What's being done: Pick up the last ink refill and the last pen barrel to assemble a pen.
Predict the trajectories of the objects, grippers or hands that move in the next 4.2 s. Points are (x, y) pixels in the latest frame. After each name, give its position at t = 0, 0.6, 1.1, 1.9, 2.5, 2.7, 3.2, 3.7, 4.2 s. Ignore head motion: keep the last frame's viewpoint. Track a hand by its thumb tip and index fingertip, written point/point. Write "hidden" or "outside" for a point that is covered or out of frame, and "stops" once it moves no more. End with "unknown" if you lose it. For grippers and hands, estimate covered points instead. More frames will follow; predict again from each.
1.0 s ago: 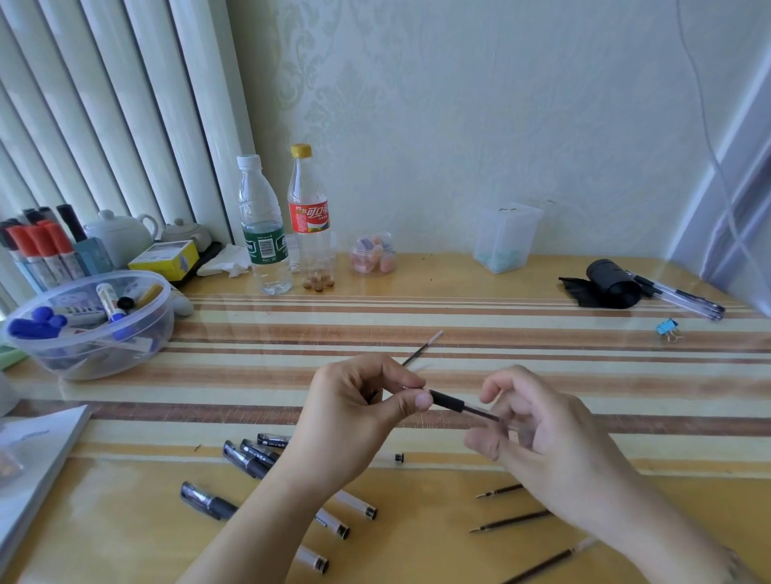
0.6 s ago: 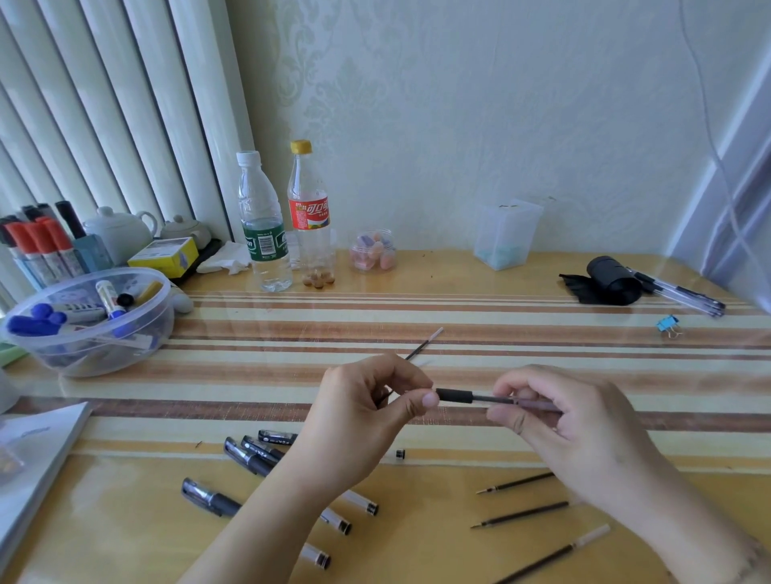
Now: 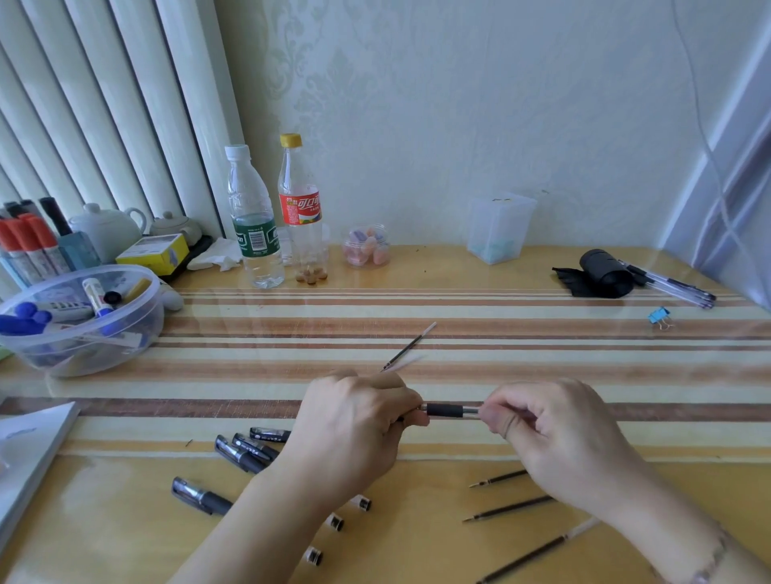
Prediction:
clear gel pen with black grip: (478, 413) (486, 386) (479, 404) (402, 388) (325, 442) (327, 442) (327, 442) (337, 458) (352, 423)
bunch of capped gel pens: (275, 476) (275, 476) (275, 476) (275, 476) (275, 476) (275, 476) (243, 509) (291, 503) (326, 455)
black ink refill: (413, 343) (413, 343) (413, 343) (413, 343) (413, 343) (413, 343) (490, 414) (509, 448) (499, 428)
bunch of black ink refills: (520, 506) (520, 506) (520, 506) (520, 506) (520, 506) (520, 506) (520, 506) (524, 460) (512, 444)
left hand: (424, 405)/(415, 424) (403, 393)/(406, 381) (432, 405)/(423, 426) (373, 382)/(387, 374) (324, 462)/(326, 412) (292, 535)/(332, 405) (289, 560)/(337, 410) (335, 495)/(338, 422) (370, 448)/(352, 398)
right hand: (481, 409)/(484, 435) (490, 392)/(490, 394) (481, 400)/(482, 411) (466, 403)/(456, 361) (481, 361)/(468, 341) (412, 380)/(403, 332) (497, 409)/(502, 418) (523, 450)/(506, 444) (509, 433)/(494, 414)

